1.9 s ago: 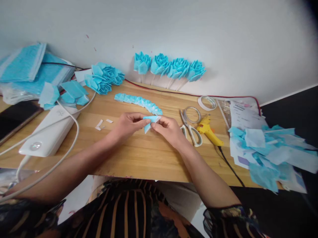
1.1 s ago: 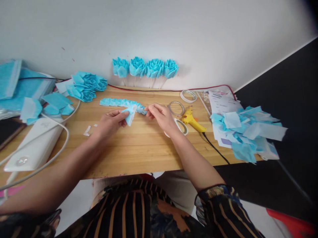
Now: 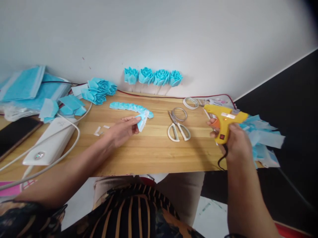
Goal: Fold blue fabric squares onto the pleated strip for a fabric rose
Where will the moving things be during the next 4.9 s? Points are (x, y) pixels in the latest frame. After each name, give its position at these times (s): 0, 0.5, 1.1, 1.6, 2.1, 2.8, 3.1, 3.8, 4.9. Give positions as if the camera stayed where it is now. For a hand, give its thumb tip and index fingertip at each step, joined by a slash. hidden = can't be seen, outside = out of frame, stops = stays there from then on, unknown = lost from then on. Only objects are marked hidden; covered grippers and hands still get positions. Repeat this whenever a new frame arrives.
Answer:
folded blue fabric square: (143, 120) (146, 124) (146, 125) (145, 125) (143, 122) (144, 123) (144, 122) (153, 137) (165, 140)
yellow hot glue gun: (225, 119) (176, 134) (174, 133) (173, 134) (170, 140) (166, 138) (162, 143) (194, 127) (159, 116)
left hand: (143, 118)/(138, 124) (146, 122)/(144, 127) (147, 123)/(144, 129) (146, 123)/(144, 129) (144, 118)/(141, 124) (143, 119)/(141, 127) (144, 119)/(140, 126) (154, 134)/(151, 137) (168, 138)/(162, 142)
right hand: (225, 123)/(214, 121) (177, 134)/(168, 127) (171, 133)/(164, 127) (168, 134)/(168, 142) (162, 148)/(162, 127) (160, 144)/(158, 129) (154, 150)/(156, 129) (193, 128)/(184, 124) (206, 116)/(206, 117)

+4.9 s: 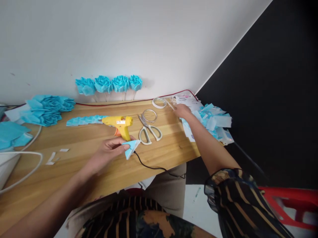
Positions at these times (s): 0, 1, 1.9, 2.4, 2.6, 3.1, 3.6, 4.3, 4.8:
folded blue fabric square: (131, 147) (135, 160) (141, 170) (131, 149) (110, 127) (101, 127) (103, 128) (102, 127) (99, 125)
yellow hot glue gun: (120, 125) (123, 129) (129, 141) (133, 122) (140, 110) (126, 122) (125, 124) (125, 126) (123, 129)
long white glue stick: (172, 107) (185, 142) (170, 137) (174, 117) (186, 111) (169, 120) stops
left hand: (132, 146)/(128, 151) (135, 159)/(132, 164) (139, 170)/(143, 172) (133, 149)/(132, 152) (110, 125)/(109, 133) (97, 125)/(101, 132) (99, 126)/(102, 132) (99, 125)/(102, 131) (97, 122)/(99, 127)
right hand: (175, 112)/(175, 113) (156, 135)/(152, 132) (157, 135)/(151, 141) (136, 124)/(131, 122) (141, 111)/(137, 104) (130, 121)/(125, 117) (127, 124)/(123, 120) (126, 127)/(123, 122) (126, 129)/(121, 124)

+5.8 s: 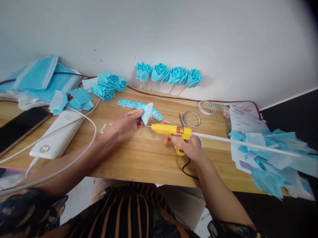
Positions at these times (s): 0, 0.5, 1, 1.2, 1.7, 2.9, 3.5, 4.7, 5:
yellow hot glue gun: (173, 133) (178, 128) (177, 127) (178, 127) (184, 132) (223, 136) stops
long white glue stick: (241, 143) (237, 141) (238, 141) (239, 142) (271, 190) hidden (219, 164) stops
left hand: (145, 110)/(143, 116) (147, 113)/(147, 118) (148, 113)/(148, 118) (147, 112)/(147, 118) (143, 106)/(142, 111) (150, 116)/(146, 120) (147, 115)/(147, 118) (151, 118)/(145, 123) (151, 118)/(145, 124)
right hand: (169, 137)/(162, 127) (176, 128)/(166, 122) (174, 128)/(165, 123) (175, 127)/(166, 122) (178, 142)/(177, 120) (184, 133)/(177, 118) (148, 120)/(152, 123) (155, 123)/(150, 123) (154, 123)/(152, 124)

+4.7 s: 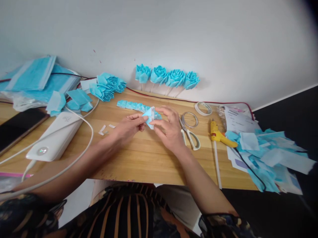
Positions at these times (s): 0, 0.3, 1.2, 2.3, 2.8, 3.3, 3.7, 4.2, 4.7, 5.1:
folded blue fabric square: (150, 117) (150, 116) (152, 117) (153, 118) (154, 124) (155, 125) (154, 124) (152, 125) stops
left hand: (151, 119)/(145, 123) (151, 119)/(145, 124) (152, 121)/(146, 126) (153, 124)/(147, 129) (153, 129)/(145, 133) (155, 127)/(150, 131) (153, 124)/(148, 128) stops
right hand: (155, 124)/(150, 124) (154, 124)/(152, 124) (153, 123)/(156, 107) (153, 124)/(155, 108) (155, 125)/(153, 109) (154, 126)/(153, 110) (159, 118)/(155, 113) (157, 121)/(157, 123) (159, 119)/(157, 115) (158, 122)/(157, 116)

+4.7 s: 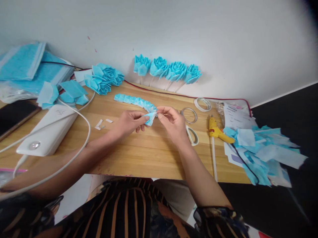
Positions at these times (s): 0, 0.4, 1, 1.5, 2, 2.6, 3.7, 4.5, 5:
folded blue fabric square: (150, 118) (150, 119) (150, 118) (152, 120) (151, 121) (148, 119) (145, 113) (148, 113) (149, 114)
left hand: (151, 118)/(147, 125) (150, 118)/(147, 125) (152, 118)/(149, 125) (153, 122)/(150, 123) (154, 123)/(148, 125) (150, 118)/(147, 123) (147, 110)/(144, 115) (149, 112)/(146, 117) (149, 115)/(146, 120)
right hand: (158, 114)/(156, 109) (157, 116)/(156, 110) (155, 116)/(159, 99) (152, 120)/(153, 102) (153, 120)/(156, 100) (156, 120)/(154, 102) (152, 123)/(146, 122) (152, 119)/(151, 120) (151, 121)/(155, 103)

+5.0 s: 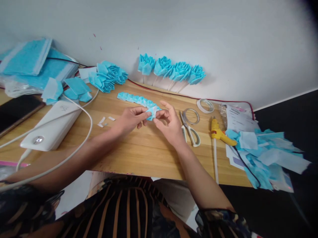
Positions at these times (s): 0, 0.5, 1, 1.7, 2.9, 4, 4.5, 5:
left hand: (152, 114)/(149, 119) (155, 119)/(154, 117) (151, 120)/(153, 108) (154, 123)/(158, 109) (154, 119)/(148, 122) (154, 118)/(148, 123) (154, 114)/(149, 120) (153, 116)/(148, 121)
right hand: (154, 120)/(159, 102) (154, 120)/(160, 99) (163, 115)/(164, 97) (155, 121)/(155, 103) (155, 120)/(154, 102) (162, 117)/(154, 115) (165, 117)/(152, 114) (166, 112)/(161, 110)

